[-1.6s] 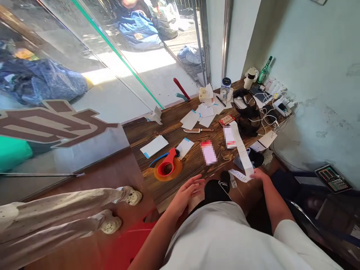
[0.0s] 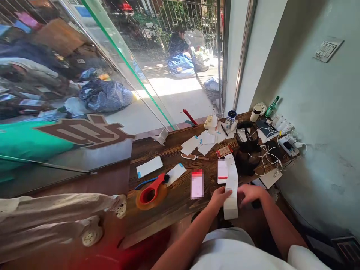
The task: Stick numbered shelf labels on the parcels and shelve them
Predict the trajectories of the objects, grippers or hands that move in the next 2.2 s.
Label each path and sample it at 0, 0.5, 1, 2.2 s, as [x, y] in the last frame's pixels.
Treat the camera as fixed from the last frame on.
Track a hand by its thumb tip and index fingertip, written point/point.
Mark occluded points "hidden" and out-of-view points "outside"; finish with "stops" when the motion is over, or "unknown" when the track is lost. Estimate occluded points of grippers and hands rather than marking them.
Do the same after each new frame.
long white strip of numbered labels: [231, 187] [218, 184] [142, 185] [104, 128]
left hand: [235, 190]/[231, 193] [217, 187]/[211, 196] [138, 191]/[128, 181] [65, 97]/[60, 82]
right hand: [237, 202]/[231, 194] [225, 158]/[222, 149] [205, 218]/[207, 223] [190, 194]/[205, 183]

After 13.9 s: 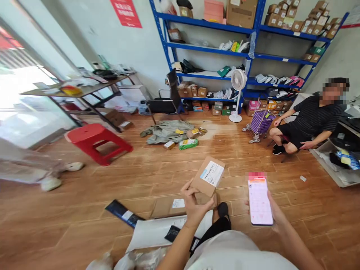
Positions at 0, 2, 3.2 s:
smartphone with red and white screen: [260, 200] [141, 113] outside
small brown cardboard parcel: [208, 178] [89, 114] outside
left hand: [212, 194]/[198, 191] [98, 119]/[77, 124] [5, 131]/outside
right hand: [263, 191]/[251, 193] [135, 107]/[138, 115] outside

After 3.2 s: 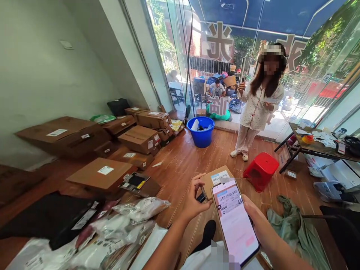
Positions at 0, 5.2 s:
smartphone with red and white screen: [235, 221] [329, 121]
right hand: [241, 201]/[226, 203] [312, 117]/[309, 118]

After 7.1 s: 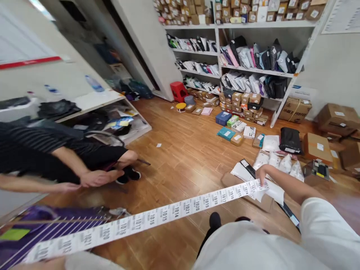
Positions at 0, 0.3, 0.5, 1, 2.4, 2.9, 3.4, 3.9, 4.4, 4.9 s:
long white strip of numbered labels: [163, 215] [168, 188] [178, 165] [197, 119] hidden [236, 91] [257, 77] [268, 64] [280, 35] [287, 29]
white sticker numbered 1025: hidden hidden hidden [209, 112] hidden [238, 89] [260, 73] [282, 46] outside [298, 3]
right hand: [248, 171]/[253, 172] [246, 151]/[248, 157] [245, 145]/[247, 147] [204, 116]/[203, 117] unknown

